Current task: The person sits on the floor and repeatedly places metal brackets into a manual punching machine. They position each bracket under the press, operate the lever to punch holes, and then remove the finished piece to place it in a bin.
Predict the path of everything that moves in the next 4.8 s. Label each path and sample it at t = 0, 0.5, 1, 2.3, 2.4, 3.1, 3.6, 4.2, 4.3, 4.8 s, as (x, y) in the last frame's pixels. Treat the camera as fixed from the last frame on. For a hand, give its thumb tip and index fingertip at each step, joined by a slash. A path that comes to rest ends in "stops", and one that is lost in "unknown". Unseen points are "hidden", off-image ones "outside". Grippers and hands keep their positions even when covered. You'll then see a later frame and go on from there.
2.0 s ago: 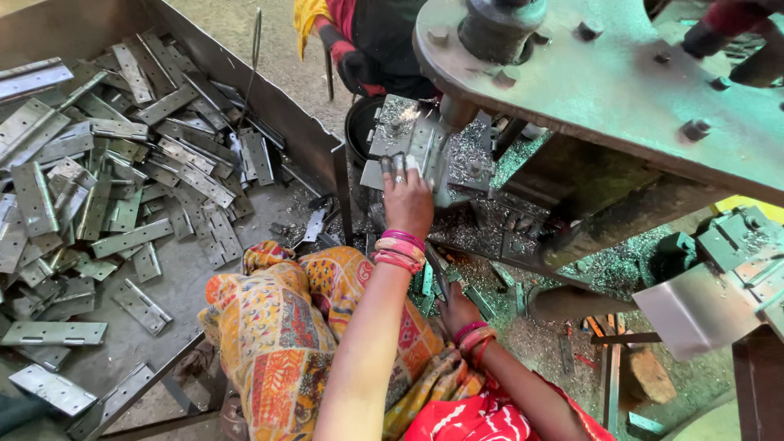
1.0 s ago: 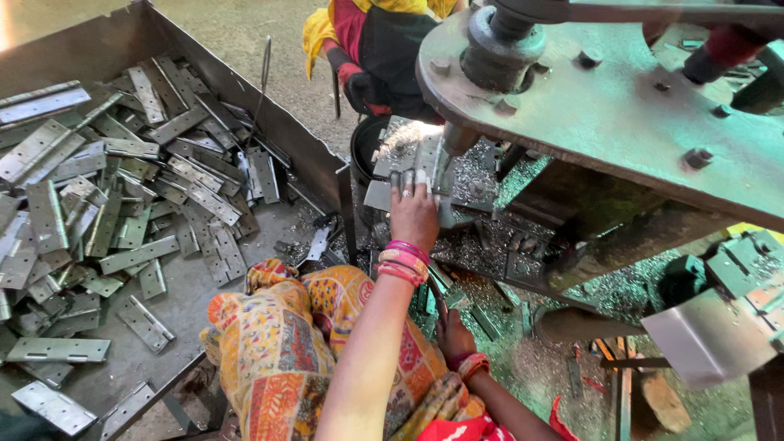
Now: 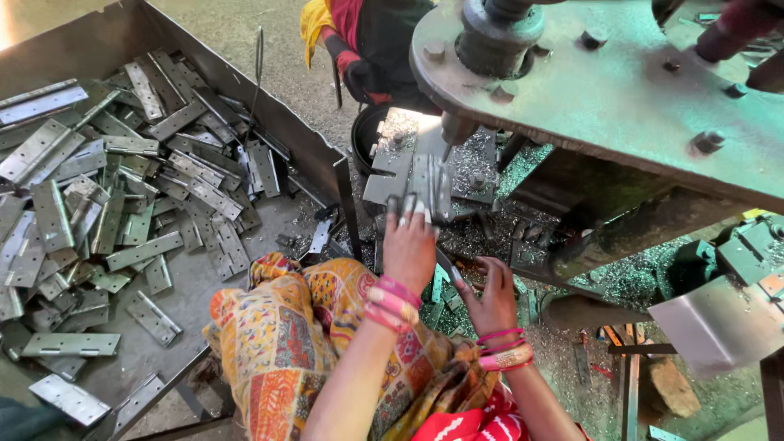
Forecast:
metal press lever handle: (451, 271) (454, 279) (454, 278) (447, 285) (449, 277) (440, 292) (470, 271) (499, 264) (498, 263) (463, 265)
steel hinge bracket: (426, 186) (425, 178) (429, 195) (428, 168) (428, 162) (428, 138) hidden hidden hidden hidden
steel hinge bracket: (153, 318) (153, 318) (153, 318) (153, 318) (153, 318) (153, 318) (153, 318) (144, 314) (156, 308) (164, 273)
left hand: (437, 228)/(425, 216) (440, 202)/(435, 202) (439, 224)/(412, 206) (429, 199)/(420, 191) (428, 192)/(425, 189) (425, 178)/(424, 176) (339, 209)/(340, 203) (170, 322)/(159, 319) (174, 325)/(155, 321) (163, 298)/(156, 293)
right hand: (460, 278)/(480, 253) (469, 283)/(485, 263) (469, 284)/(481, 263) (446, 314)/(461, 301) (450, 312)/(465, 301) (440, 316)/(453, 307) (483, 283)/(497, 271) (506, 269)/(519, 258) (503, 267)/(516, 258) (472, 284)/(478, 270)

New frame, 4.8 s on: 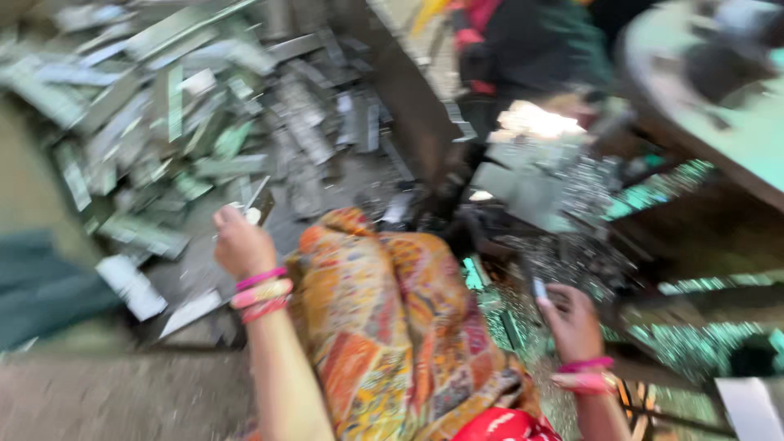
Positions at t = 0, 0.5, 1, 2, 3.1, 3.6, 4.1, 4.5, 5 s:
metal press lever handle: (537, 282) (523, 286) (508, 288) (486, 294) (483, 293) (482, 300) (524, 288) stops
steel hinge bracket: (254, 198) (532, 192) (533, 191) (536, 174) (541, 162) (539, 145) (536, 201) (554, 211) (519, 196)
left hand: (243, 222)/(238, 216) (533, 239)/(518, 204) (516, 224)/(509, 211) (515, 211)/(510, 204) (520, 201)/(515, 196) (519, 180)/(518, 180) (518, 235)/(515, 221) (542, 215)/(534, 205) (506, 209)/(483, 187)
right hand: (543, 302)/(550, 291) (515, 298)/(533, 282) (495, 316)/(519, 291) (475, 316)/(491, 311) (470, 315)/(487, 310) (472, 318)/(487, 313) (531, 294)/(555, 281) (527, 301)/(547, 290) (520, 304)/(537, 292)

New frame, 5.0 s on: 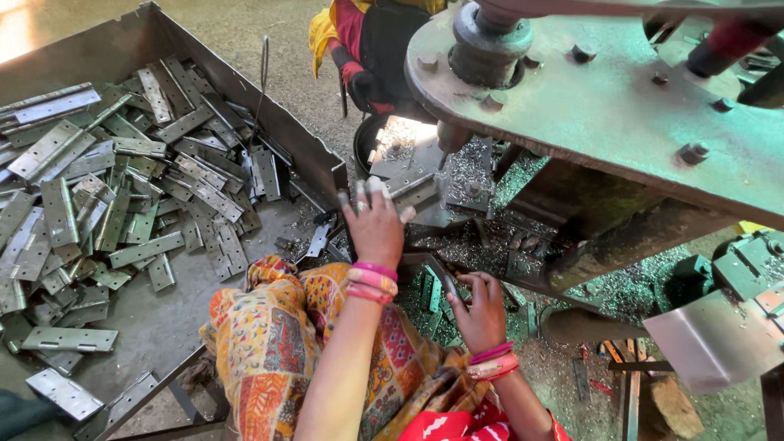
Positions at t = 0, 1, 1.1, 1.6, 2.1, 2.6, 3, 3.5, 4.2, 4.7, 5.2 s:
metal press lever handle: (447, 282) (445, 282) (440, 294) (449, 285) (449, 289) (442, 299) (440, 299) (461, 283) (477, 285) (448, 285) (442, 285)
steel hinge bracket: (414, 196) (425, 188) (425, 185) (427, 178) (429, 175) (428, 165) (425, 151) hidden hidden hidden hidden
steel hinge bracket: (225, 250) (225, 250) (225, 250) (225, 250) (225, 250) (225, 250) (225, 250) (225, 250) (222, 243) (267, 219) (418, 203)
left hand: (412, 210)/(386, 196) (426, 219)/(416, 214) (426, 217)/(415, 213) (421, 211)/(419, 206) (425, 210)/(421, 201) (425, 205)/(422, 202) (432, 189)/(428, 186) (326, 200)/(329, 200) (246, 248)/(236, 241) (271, 223)/(252, 203) (430, 238)/(416, 226)
right hand: (451, 295)/(464, 279) (443, 314)/(460, 305) (438, 316)/(448, 296) (445, 319)/(460, 312) (446, 317)/(461, 299) (437, 321)/(452, 307) (434, 321)/(448, 306) (459, 301)/(474, 284) (487, 307)/(498, 290) (445, 298)/(459, 277) (433, 299)/(449, 275)

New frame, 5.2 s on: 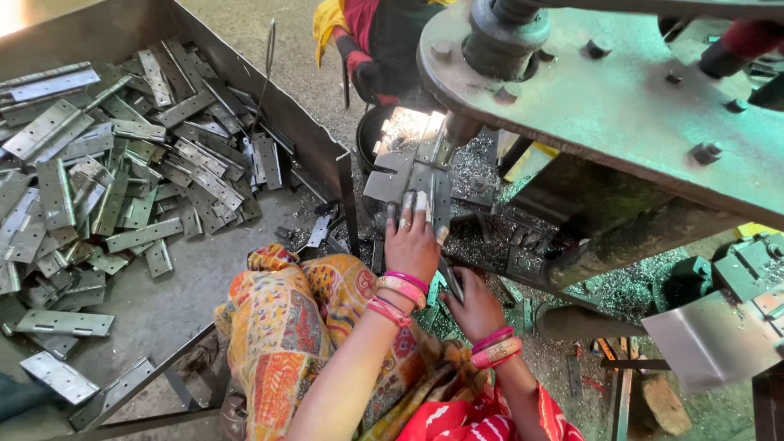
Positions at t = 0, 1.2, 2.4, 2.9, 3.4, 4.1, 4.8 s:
metal press lever handle: (450, 279) (439, 292) (442, 294) (442, 292) (437, 293) (452, 273) (452, 284)
steel hinge bracket: (429, 196) (433, 180) (434, 157) (433, 140) (430, 136) (436, 196) (388, 201)
left hand: (440, 232)/(426, 219) (431, 212)/(423, 208) (431, 196)/(431, 190) (434, 179)/(431, 176) (424, 172)/(426, 171) (427, 230)/(423, 209) (432, 205)/(426, 192)
right hand: (440, 293)/(457, 269) (433, 316)/(447, 305) (438, 312)/(451, 302) (437, 316)/(450, 309) (432, 316)/(446, 309) (456, 285)/(478, 264) (455, 293)/(472, 273)

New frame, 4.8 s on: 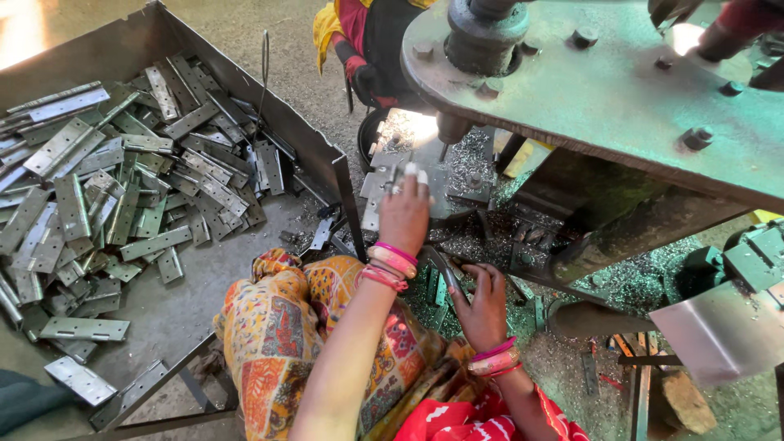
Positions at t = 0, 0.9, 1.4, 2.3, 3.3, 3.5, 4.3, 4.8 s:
metal press lever handle: (450, 277) (439, 289) (443, 280) (444, 286) (459, 271) (472, 274) (480, 284) (453, 276)
steel hinge bracket: (382, 196) (428, 164) (427, 158) (429, 146) hidden hidden hidden hidden
steel hinge bracket: hidden hidden hidden hidden hidden (247, 185) (258, 207) (359, 152)
left hand: (427, 198)/(420, 186) (429, 189)/(422, 187) (424, 188)/(420, 183) (425, 194)/(423, 189) (305, 178)/(289, 171) (269, 195)/(250, 194) (245, 226)/(238, 219) (342, 177)/(334, 163)
right hand: (453, 286)/(469, 266) (435, 312)/(449, 302) (443, 305)/(458, 297) (438, 307)/(454, 295) (470, 292)/(481, 276) (488, 292)/(494, 279) (491, 299)/(497, 289) (450, 287)/(456, 273)

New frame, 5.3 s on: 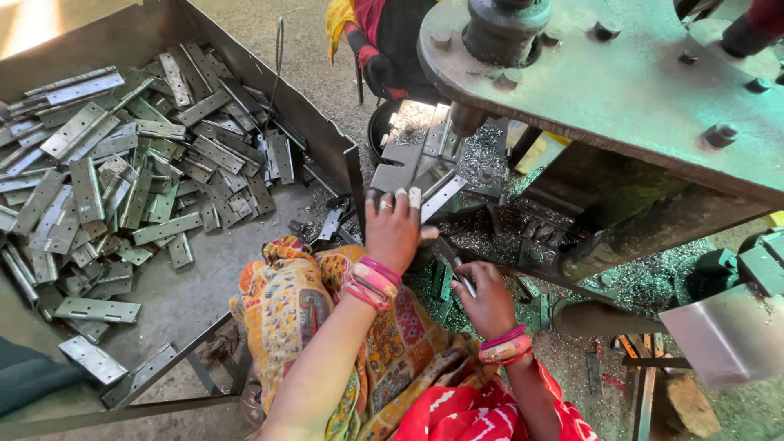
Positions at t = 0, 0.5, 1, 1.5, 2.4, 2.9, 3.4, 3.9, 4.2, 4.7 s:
metal press lever handle: (459, 269) (458, 272) (456, 268) (455, 276) (446, 284) (447, 286) (458, 282) (455, 273) stops
steel hinge bracket: (439, 196) (433, 193) (440, 177) (438, 174) (436, 155) (437, 150) (440, 137) (435, 154) (439, 193) (407, 171)
left hand: (431, 228)/(412, 200) (444, 231)/(417, 209) (432, 200)/(427, 189) (429, 204)/(425, 199) (431, 186)/(428, 184) (439, 178)/(434, 181) (436, 170)/(435, 172) (436, 180)/(429, 181) (427, 224)/(425, 204) (444, 176)/(439, 172)
right hand: (453, 284)/(462, 270) (451, 286)/(464, 267) (453, 299)/(470, 284) (452, 302)/(469, 290) (441, 306)/(456, 297) (448, 306)/(464, 292) (453, 307)/(472, 288) (455, 289)/(476, 275) (467, 275)/(489, 254) (467, 278)/(488, 256)

